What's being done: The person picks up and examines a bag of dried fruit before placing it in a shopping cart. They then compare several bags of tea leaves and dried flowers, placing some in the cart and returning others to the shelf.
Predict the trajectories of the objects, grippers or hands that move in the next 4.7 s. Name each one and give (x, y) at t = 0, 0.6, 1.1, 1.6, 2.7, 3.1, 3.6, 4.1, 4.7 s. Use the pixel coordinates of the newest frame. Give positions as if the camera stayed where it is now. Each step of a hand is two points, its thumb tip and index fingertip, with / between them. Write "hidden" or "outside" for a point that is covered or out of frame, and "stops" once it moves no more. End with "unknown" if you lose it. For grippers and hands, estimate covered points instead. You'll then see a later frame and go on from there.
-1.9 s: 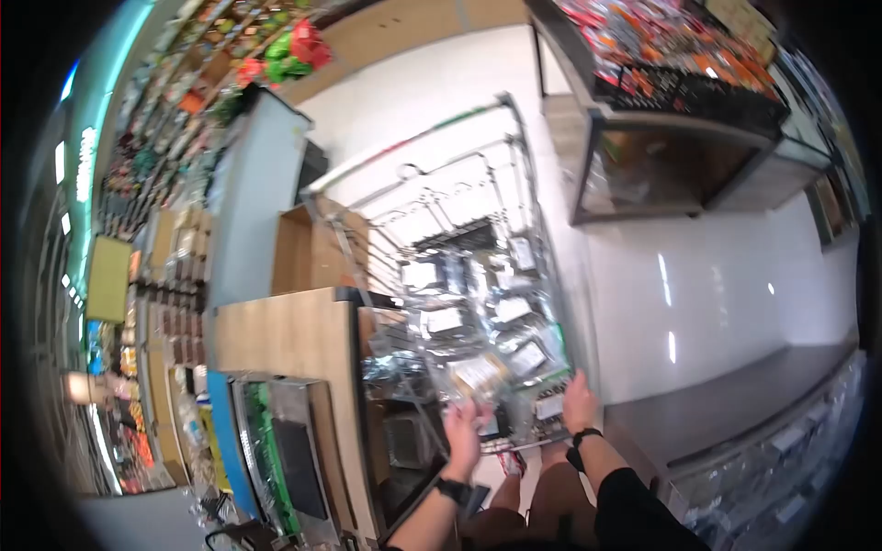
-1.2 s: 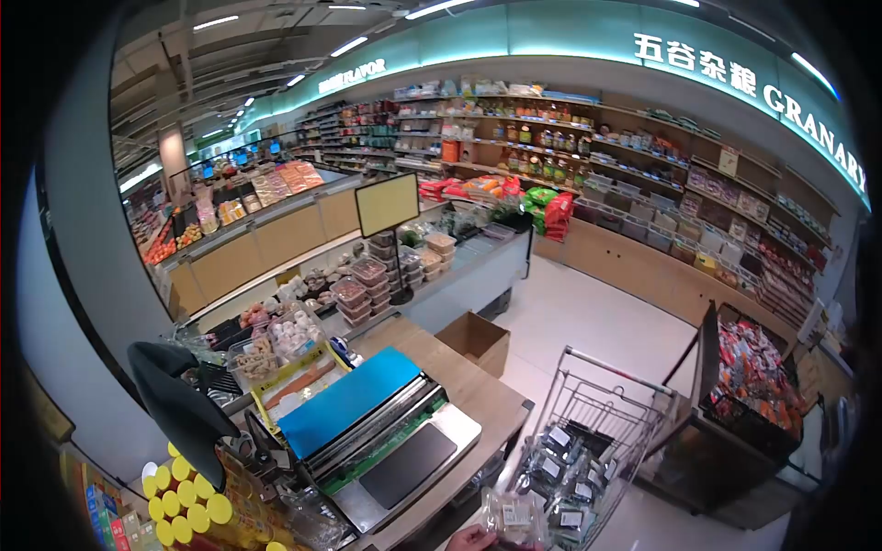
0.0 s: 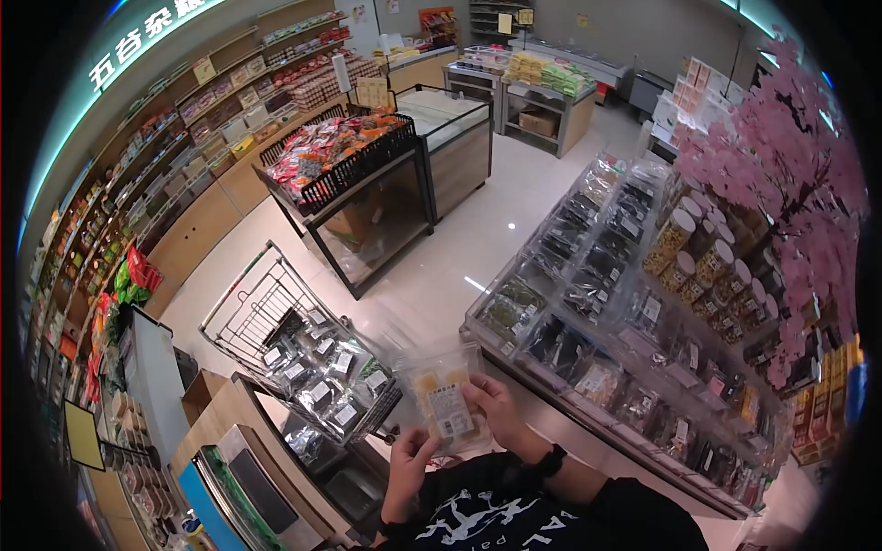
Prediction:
clear bag of yellow dried fruit: (446, 399) (550, 438) (594, 443) (642, 449) (652, 435) (645, 445) (636, 440) (618, 400) (597, 382)
left hand: (434, 439)/(431, 435) (539, 447)/(537, 447) (590, 449)/(581, 430) (635, 445)/(653, 431) (646, 444)/(641, 411) (640, 448)/(638, 416) (627, 447)/(632, 440) (595, 407)/(588, 389) (535, 397)/(529, 389)
right hand: (465, 387)/(455, 384) (574, 442)/(565, 437) (612, 474)/(608, 458) (646, 504)/(650, 486) (662, 450)/(659, 432) (660, 442)/(655, 432) (648, 450)/(647, 436) (627, 403)/(625, 404) (611, 380)/(612, 379)

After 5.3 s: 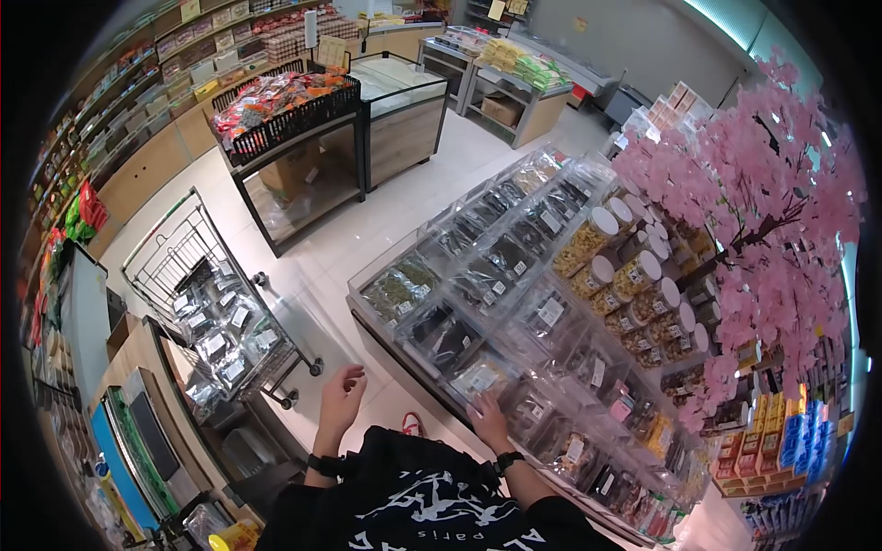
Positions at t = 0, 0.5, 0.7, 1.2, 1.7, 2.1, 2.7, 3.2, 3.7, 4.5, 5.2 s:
flat bag of dark tea leaves, marked 15: (233, 371) (233, 371) (233, 371) (233, 371) (233, 371) (233, 371) (235, 369) (224, 358) (244, 314) (372, 406) (419, 430)
flat bag of dark tea leaves, marked 15: hidden hidden hidden hidden hidden hidden hidden (229, 365) (255, 370) (359, 382) (329, 385)
left hand: (362, 379)/(359, 368) (320, 425)/(316, 410) (304, 438)/(300, 423) (262, 429)/(260, 416) (231, 382)/(230, 378) (224, 369)/(220, 363) (224, 371)/(220, 365) (210, 358)/(209, 361) (223, 325)/(222, 330) (338, 417)/(354, 400) (313, 403)/(317, 386)
right hand: (474, 407)/(483, 392) (459, 416)/(470, 396) (457, 419)/(473, 395) (464, 417)/(472, 403) (428, 434)/(439, 423) (378, 467)/(390, 464) (355, 482)/(367, 483) (370, 478)/(377, 475) (372, 425)/(385, 417) (390, 431)/(408, 404) (423, 447)/(437, 431)

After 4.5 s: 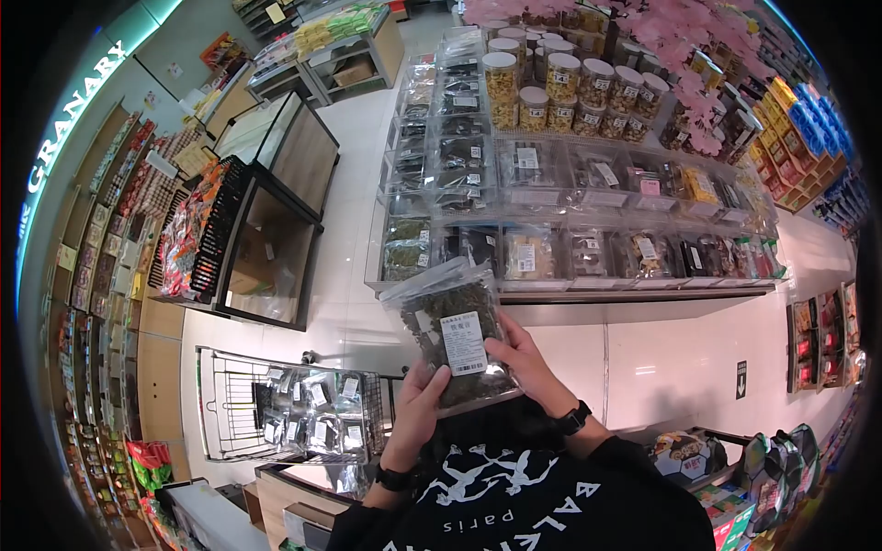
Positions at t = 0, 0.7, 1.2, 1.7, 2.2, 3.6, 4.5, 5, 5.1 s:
flat bag of dark tea leaves, marked 15: (459, 337) (512, 324) (485, 330) (477, 316) (380, 337) (456, 196) (414, 214) (417, 247) (422, 254)
flat bag of dark tea leaves, marked 15: (430, 326) (412, 353) (418, 375) (287, 376) (266, 373) (291, 265) (283, 220) (289, 200) (293, 196)
left hand: (440, 368)/(440, 345) (414, 379)/(405, 364) (412, 397)/(407, 383) (314, 394)/(315, 385) (282, 389)/(289, 397) (278, 273)/(292, 274) (277, 226)/(287, 220) (279, 196)/(293, 194) (284, 190)/(297, 188)
right hand: (488, 339)/(483, 308) (525, 331)/(525, 310) (496, 334)/(494, 319) (464, 331)/(433, 332) (352, 352)/(328, 338) (462, 196)/(449, 191) (406, 213)/(418, 209) (406, 246)/(419, 241) (410, 255)/(425, 248)

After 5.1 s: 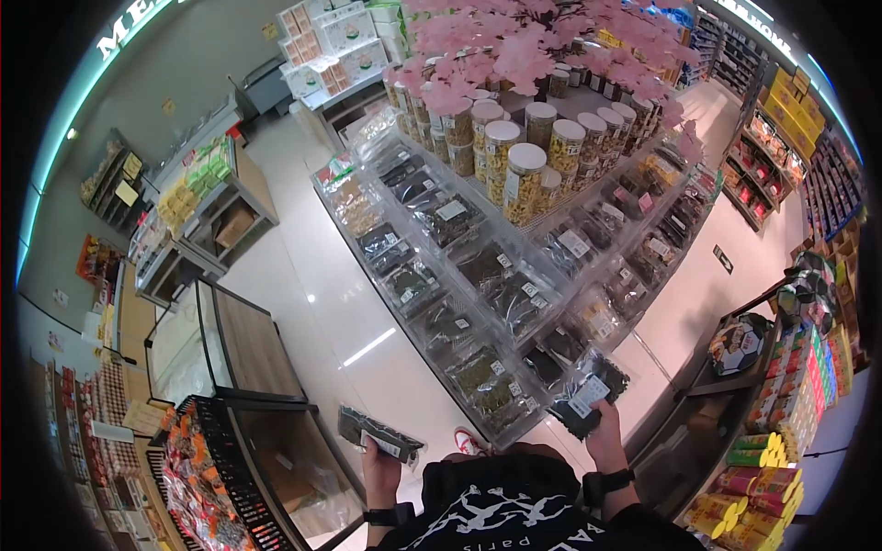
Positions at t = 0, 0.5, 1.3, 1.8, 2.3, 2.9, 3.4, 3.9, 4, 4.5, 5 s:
flat bag of dark tea leaves, marked 15: (587, 394) (582, 401) (467, 388) (436, 389) (462, 404) (499, 430) (480, 436) (446, 445) (442, 441) (387, 338) (392, 295)
flat bag of dark tea leaves, marked 15: (379, 438) (369, 471) (353, 441) (336, 427) (351, 388) (393, 372) (374, 402) (345, 408) (343, 391) (292, 340) (269, 334)
left hand: (364, 440)/(372, 426) (362, 465)/(366, 461) (338, 437)/(342, 437) (321, 425)/(324, 424) (324, 379)/(332, 374) (381, 383)/(411, 389) (392, 422)/(418, 426) (354, 415)/(376, 417) (336, 393)/(353, 395) (260, 330)/(266, 337) (241, 315)/(247, 322)
right hand: (593, 404)/(591, 389) (588, 409)/(586, 398) (465, 400)/(474, 390) (425, 390)/(448, 371) (463, 396)/(478, 389) (502, 427)/(477, 395) (452, 444)/(426, 409) (431, 444)/(391, 420) (433, 439)/(397, 414) (386, 350)/(400, 333) (392, 302)/(397, 306)

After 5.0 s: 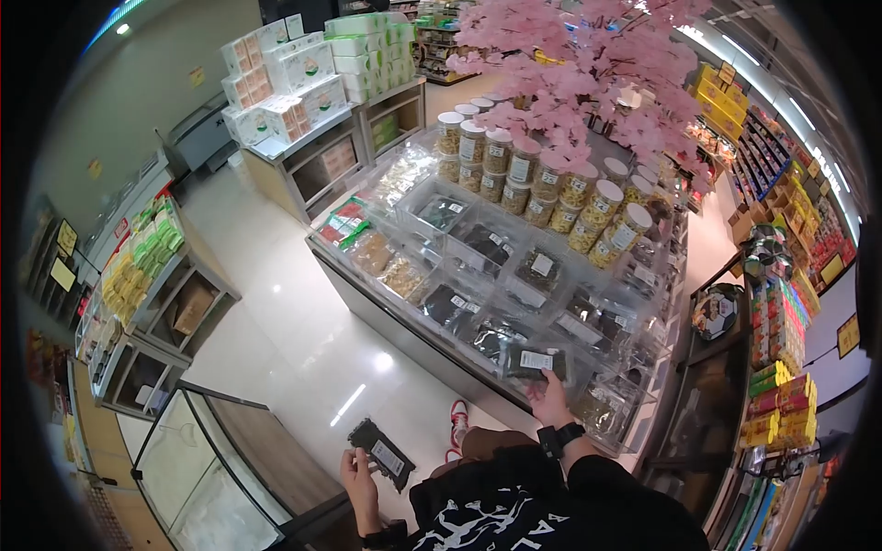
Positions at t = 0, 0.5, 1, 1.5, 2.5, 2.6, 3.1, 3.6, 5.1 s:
flat bag of dark tea leaves, marked 15: (535, 362) (496, 335) (500, 308) hidden hidden hidden hidden hidden hidden
flat bag of dark tea leaves, marked 15: (382, 455) (352, 378) (438, 327) (487, 327) (496, 340) stops
left hand: (359, 450)/(366, 455) (332, 362)/(338, 372) (437, 303)/(432, 307) (430, 291)/(433, 284) (390, 322)/(396, 314) (387, 333)/(394, 325) (404, 365)/(416, 357) (467, 477)/(478, 464) (631, 505)/(633, 496)
right hand: (545, 369)/(543, 371) (503, 347)/(505, 349) (495, 324)/(509, 317) (516, 336)/(514, 339) (471, 454)/(473, 454) (453, 487)/(454, 487) (449, 516)/(454, 515) outside outside

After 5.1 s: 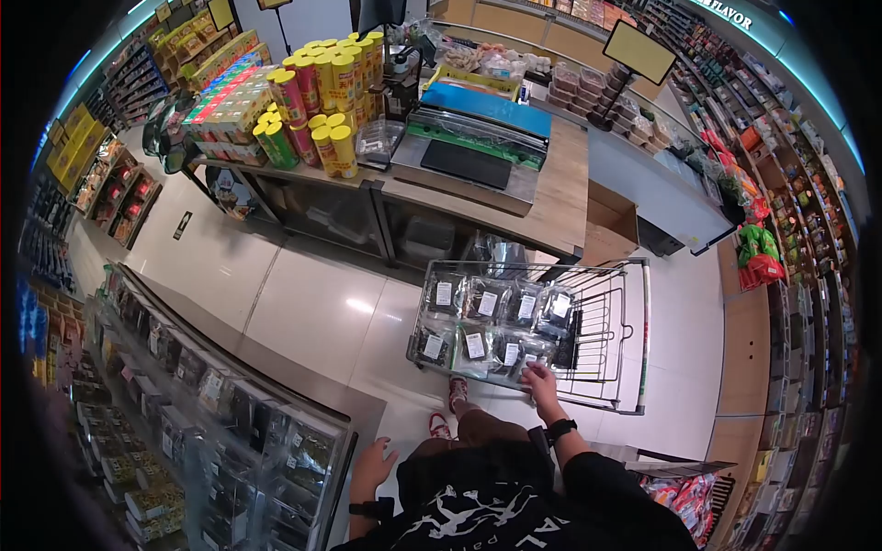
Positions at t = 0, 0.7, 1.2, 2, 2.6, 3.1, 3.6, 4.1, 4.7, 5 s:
bag of green dried leaves, marked 18: (511, 354) (509, 346) (464, 326) (350, 502) outside outside outside outside outside outside
left hand: (397, 453)/(387, 441) (402, 433)/(393, 431) (375, 444)/(367, 439) (357, 510)/(349, 504) outside outside outside outside outside outside
right hand: (524, 372)/(525, 364) (473, 352)/(493, 345) (461, 336)/(470, 329) (360, 474)/(361, 474) (406, 547)/(386, 539) outside outside outside outside outside

